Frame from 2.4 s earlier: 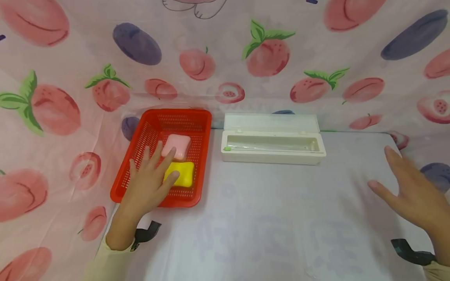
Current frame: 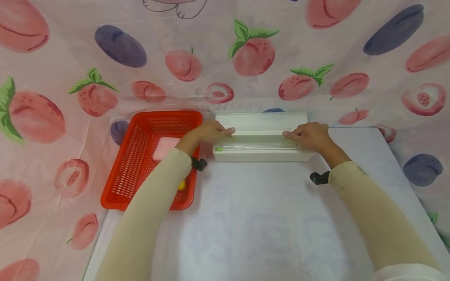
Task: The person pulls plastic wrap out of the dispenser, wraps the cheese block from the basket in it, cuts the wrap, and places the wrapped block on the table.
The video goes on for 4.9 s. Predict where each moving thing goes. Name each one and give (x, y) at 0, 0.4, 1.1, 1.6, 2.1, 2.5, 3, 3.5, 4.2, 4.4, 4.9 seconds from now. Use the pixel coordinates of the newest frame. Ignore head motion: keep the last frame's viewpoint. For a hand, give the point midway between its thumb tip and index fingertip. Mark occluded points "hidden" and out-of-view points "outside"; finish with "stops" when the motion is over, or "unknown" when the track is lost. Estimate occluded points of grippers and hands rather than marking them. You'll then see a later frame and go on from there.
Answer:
left hand: (234, 135) (235, 138) (233, 143) (234, 148) (231, 149) (231, 147) (232, 144) (232, 141) (232, 138) stops
right hand: (287, 136) (284, 140) (284, 144) (284, 144) (283, 147) stops

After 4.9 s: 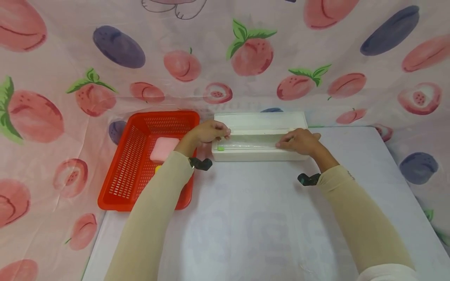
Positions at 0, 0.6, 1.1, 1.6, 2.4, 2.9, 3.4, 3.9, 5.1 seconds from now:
clear plastic wrap: (255, 143) (254, 143) (255, 142) (255, 141) (258, 139) (259, 139) (261, 139) (262, 138) (262, 134)
left hand: (231, 135) (231, 134) (231, 134) (228, 130) (227, 128) (227, 128) (227, 129) (225, 131) (224, 124)
right hand: (279, 145) (277, 143) (280, 142) (282, 141) (292, 139) (296, 140) (299, 140) (300, 134) (303, 126)

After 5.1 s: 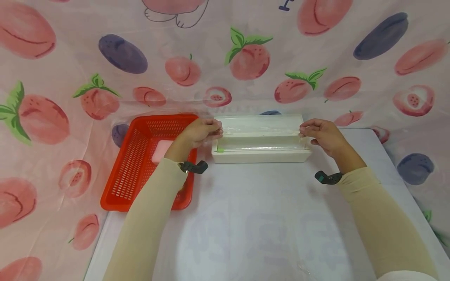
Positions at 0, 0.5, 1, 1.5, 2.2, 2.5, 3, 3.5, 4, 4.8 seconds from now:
clear plastic wrap: (261, 136) (261, 135) (261, 134) (261, 133) (259, 132) (259, 131) (259, 130) (259, 127) (260, 124) (264, 122)
left hand: (224, 126) (222, 124) (221, 122) (219, 121) (217, 119) (215, 118) (213, 115) (213, 109) (215, 105) (223, 99)
right hand: (300, 128) (302, 123) (302, 121) (302, 118) (301, 114) (301, 112) (301, 110) (302, 106) (305, 104) (311, 104)

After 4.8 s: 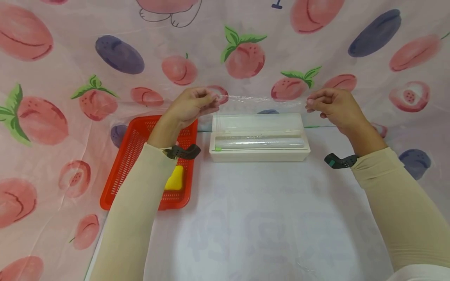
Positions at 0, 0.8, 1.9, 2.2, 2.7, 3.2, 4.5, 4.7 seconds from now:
clear plastic wrap: (260, 120) (261, 117) (262, 113) (262, 111) (263, 108) (262, 105) (265, 99) (266, 99)
left hand: (219, 98) (218, 92) (216, 84) (215, 81) (213, 76) (210, 71) (214, 58) (214, 57)
right hand: (307, 102) (309, 96) (312, 87) (315, 84) (317, 78) (320, 72) (327, 62) (327, 61)

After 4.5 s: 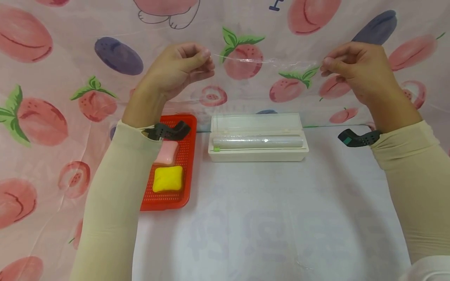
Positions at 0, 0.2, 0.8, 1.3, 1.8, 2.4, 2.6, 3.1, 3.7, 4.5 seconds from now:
clear plastic wrap: (263, 100) (264, 99) (263, 99) (262, 108) (265, 112) (264, 137) (265, 154) (263, 181) (261, 195) (259, 195)
left hand: (212, 59) (212, 58) (208, 57) (209, 73) (213, 82) (207, 135) (209, 164) (218, 205) (224, 235) (225, 243)
right hand: (324, 63) (324, 62) (325, 58) (326, 72) (333, 81) (333, 127) (335, 151) (324, 191) (306, 222) (298, 223)

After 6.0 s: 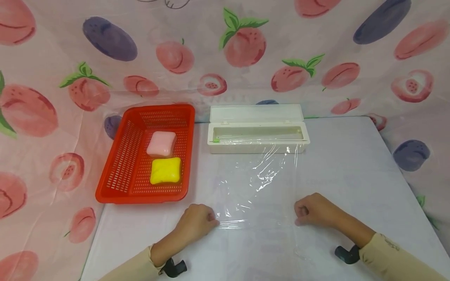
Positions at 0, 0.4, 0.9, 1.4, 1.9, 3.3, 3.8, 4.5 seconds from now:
left hand: (220, 223) (216, 226) (215, 225) (215, 225) (217, 210) (155, 166) (159, 169) (161, 163)

